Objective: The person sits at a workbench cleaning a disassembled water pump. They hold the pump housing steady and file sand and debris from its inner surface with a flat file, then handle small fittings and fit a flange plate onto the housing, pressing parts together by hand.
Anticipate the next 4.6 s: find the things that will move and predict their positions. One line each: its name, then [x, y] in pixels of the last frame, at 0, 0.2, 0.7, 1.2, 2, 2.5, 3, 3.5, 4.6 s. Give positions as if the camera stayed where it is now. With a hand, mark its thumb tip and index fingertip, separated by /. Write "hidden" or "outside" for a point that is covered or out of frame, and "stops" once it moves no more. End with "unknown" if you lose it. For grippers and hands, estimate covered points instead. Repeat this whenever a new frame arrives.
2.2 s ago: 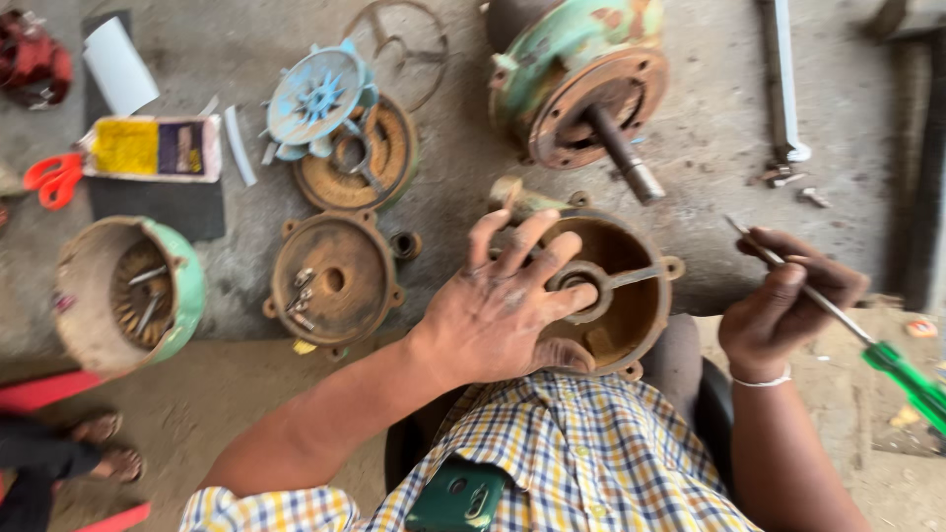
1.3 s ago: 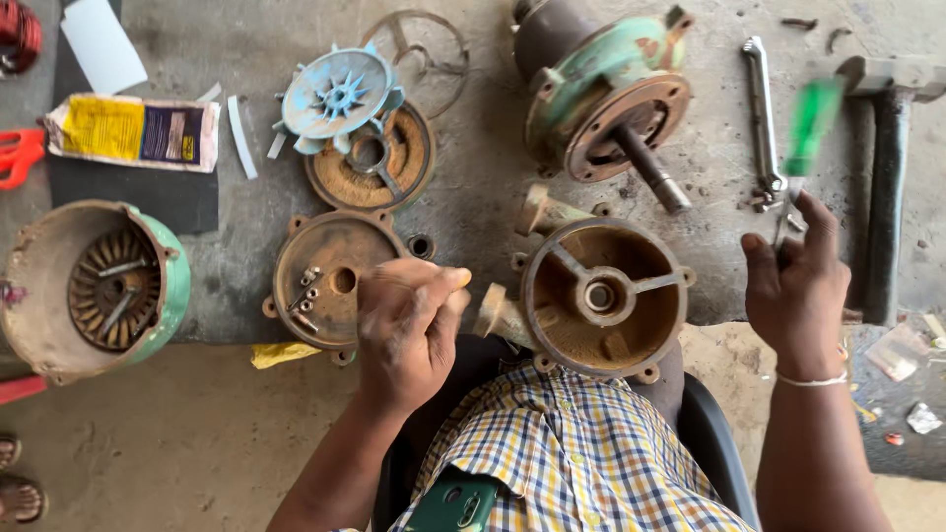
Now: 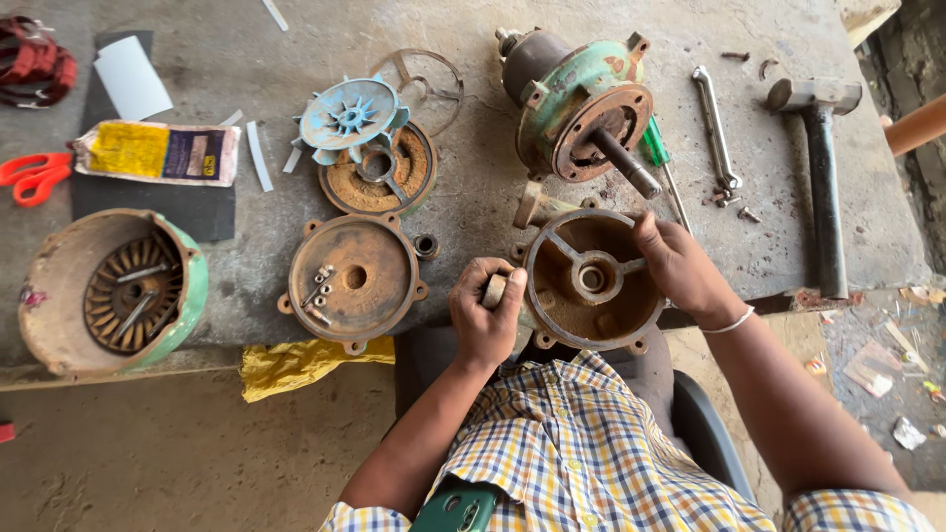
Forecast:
rusty pump housing: [590, 278] [604, 307] [817, 374] [800, 399] [659, 341] [659, 325] [562, 270] [540, 252] [546, 255]
left hand: [522, 274]/[512, 276] [553, 303]/[540, 296] [777, 456]/[798, 385] [716, 494]/[725, 502] [603, 431]/[604, 428] [603, 386]/[570, 343] [497, 314]/[486, 262] [481, 297]/[452, 243] [485, 254]/[478, 247]
right hand: [641, 215]/[624, 237] [672, 262]/[635, 237] [918, 344]/[807, 296] [945, 357]/[841, 330] [747, 270]/[692, 283] [744, 298]/[707, 273] [681, 246]/[610, 226] [646, 215]/[580, 202] [620, 191]/[596, 182]

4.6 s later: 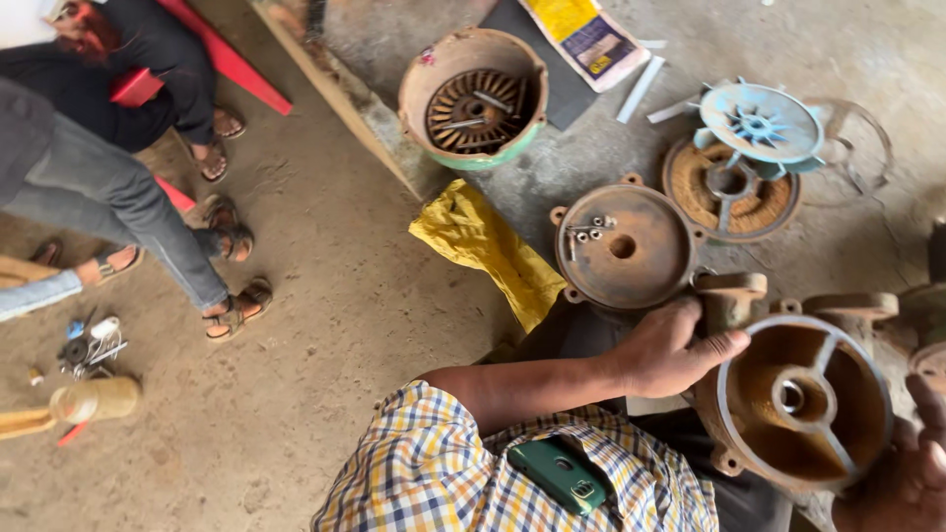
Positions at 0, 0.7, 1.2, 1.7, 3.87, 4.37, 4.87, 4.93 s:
rusty pump housing: [795, 396] [817, 398] [820, 384] [824, 369] [789, 393] [780, 394] stops
flat orange and black saw blade: hidden hidden outside [319, 58] outside outside outside outside
left hand: [743, 338]/[725, 321] [506, 160]/[514, 162] outside/[316, 21] [310, 88]/[332, 124] [784, 308]/[783, 298] [788, 315]/[787, 305] [779, 319]/[780, 309] [779, 319]/[781, 307]
right hand: [925, 420]/[890, 382] [911, 396]/[882, 365] unknown

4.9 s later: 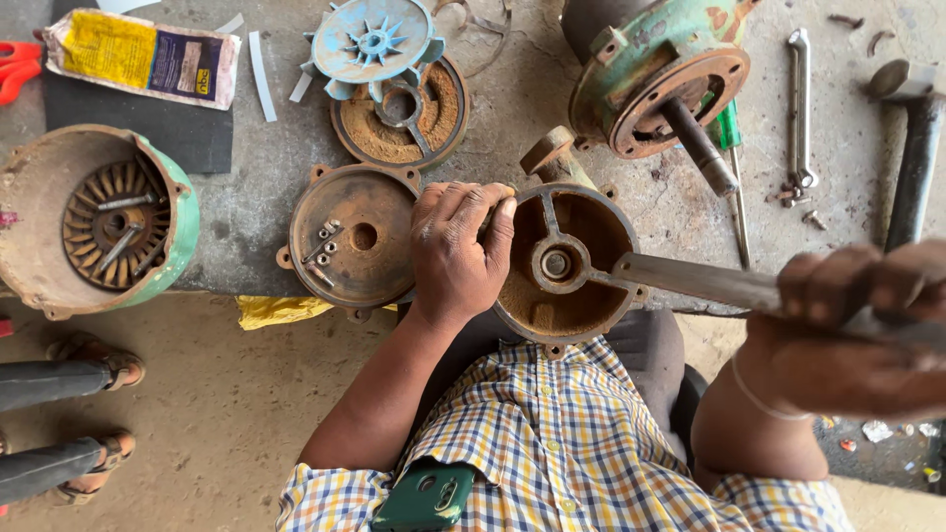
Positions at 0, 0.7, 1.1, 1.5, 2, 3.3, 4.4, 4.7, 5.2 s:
flat orange and black saw blade: [887, 313] [813, 444] [769, 407] [779, 400] [755, 390] [783, 327] [713, 312] [798, 215] [752, 118]
left hand: [509, 201]/[506, 189] [579, 270]/[590, 226] [524, 196]/[517, 182] [522, 195]/[518, 180] [522, 192]/[516, 181] [523, 190]/[516, 190] [528, 190]/[520, 191] [508, 185]/[503, 145] [508, 184]/[507, 147]
right hand: outside/[885, 319] [820, 447]/[735, 410] [731, 386]/[707, 379] [725, 366]/[704, 365] [690, 365]/[684, 359] [743, 321]/[723, 320] [653, 292]/[663, 303] [820, 221]/[748, 196] [772, 115]/[686, 71]

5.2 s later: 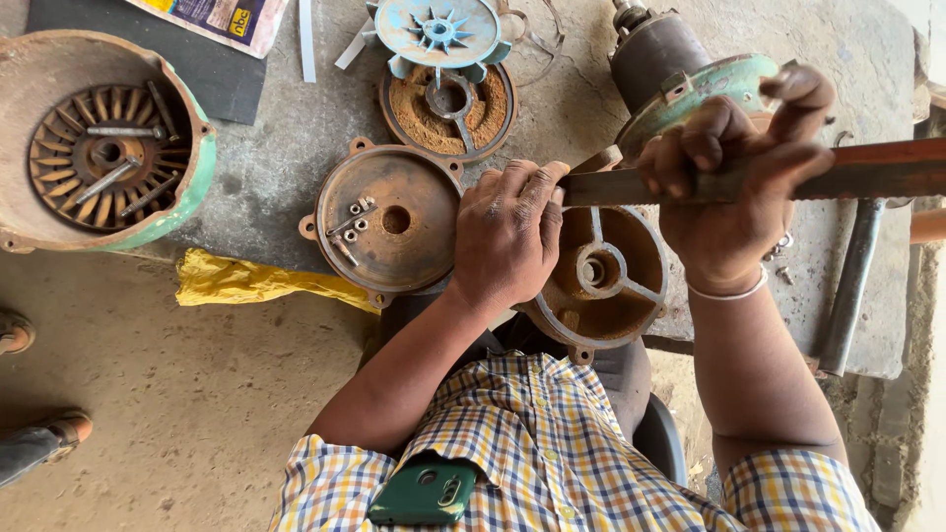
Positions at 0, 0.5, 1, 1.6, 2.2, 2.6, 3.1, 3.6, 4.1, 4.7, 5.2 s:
flat orange and black saw blade: [820, 173] [823, 234] [816, 227] [786, 248] [817, 249] [854, 212] [875, 189] [840, 202] [783, 219] [856, 156] [857, 196]
right hand: [846, 173]/[762, 123] [893, 244]/[746, 244] [914, 236]/[774, 250] [859, 228]/[751, 259] [940, 256]/[807, 260] outside/[806, 200] outside/[829, 207] [902, 182]/[798, 222] [810, 180]/[753, 214] [926, 178]/[817, 175] [932, 191]/[843, 204]

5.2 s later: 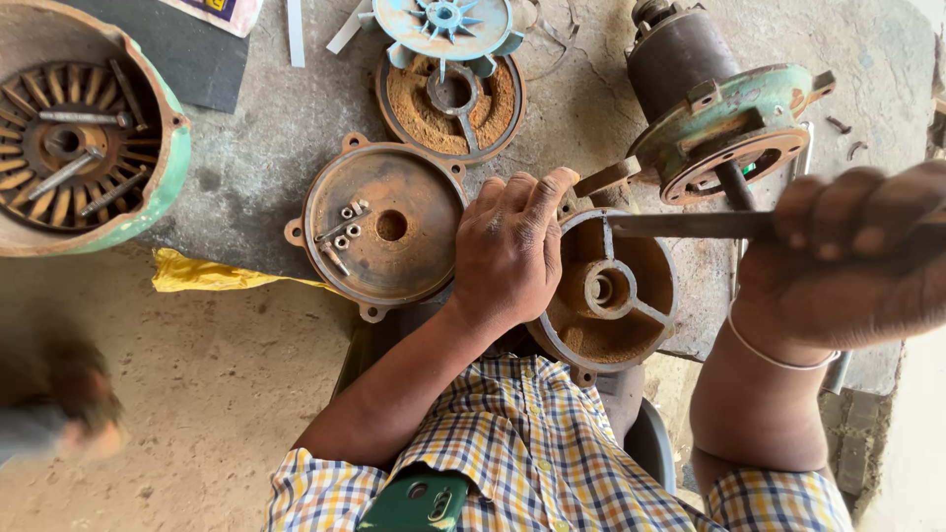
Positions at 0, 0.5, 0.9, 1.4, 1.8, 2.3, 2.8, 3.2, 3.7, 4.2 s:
flat orange and black saw blade: [887, 226] [885, 248] [811, 219] [934, 273] [940, 300] [920, 344] [895, 364] [870, 270] [929, 283] [878, 351]
right hand: outside/[870, 233] [902, 237]/[831, 213] [886, 250]/[806, 210] outside/[915, 253] outside/[908, 274] outside/[889, 333] outside [862, 304]/[862, 241] outside/[881, 254] [927, 406]/[823, 321]

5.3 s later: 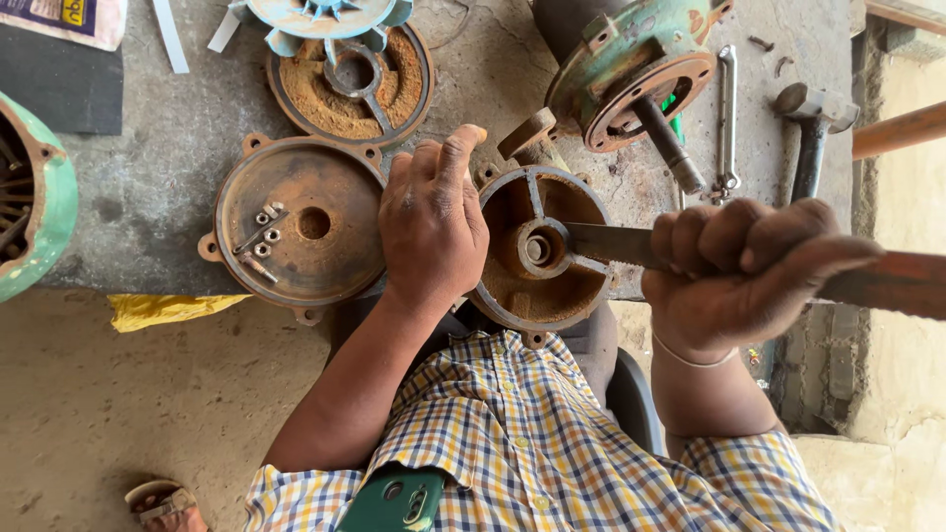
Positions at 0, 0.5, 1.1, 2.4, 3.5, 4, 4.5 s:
flat orange and black saw blade: [813, 269] [846, 344] [770, 296] [830, 239] [819, 295] [806, 321] [791, 356]
right hand: [870, 276]/[759, 268] outside/[850, 378] [848, 294]/[734, 324] [895, 211]/[831, 245] [894, 317]/[853, 325] [880, 371]/[834, 357] [879, 450]/[819, 351]

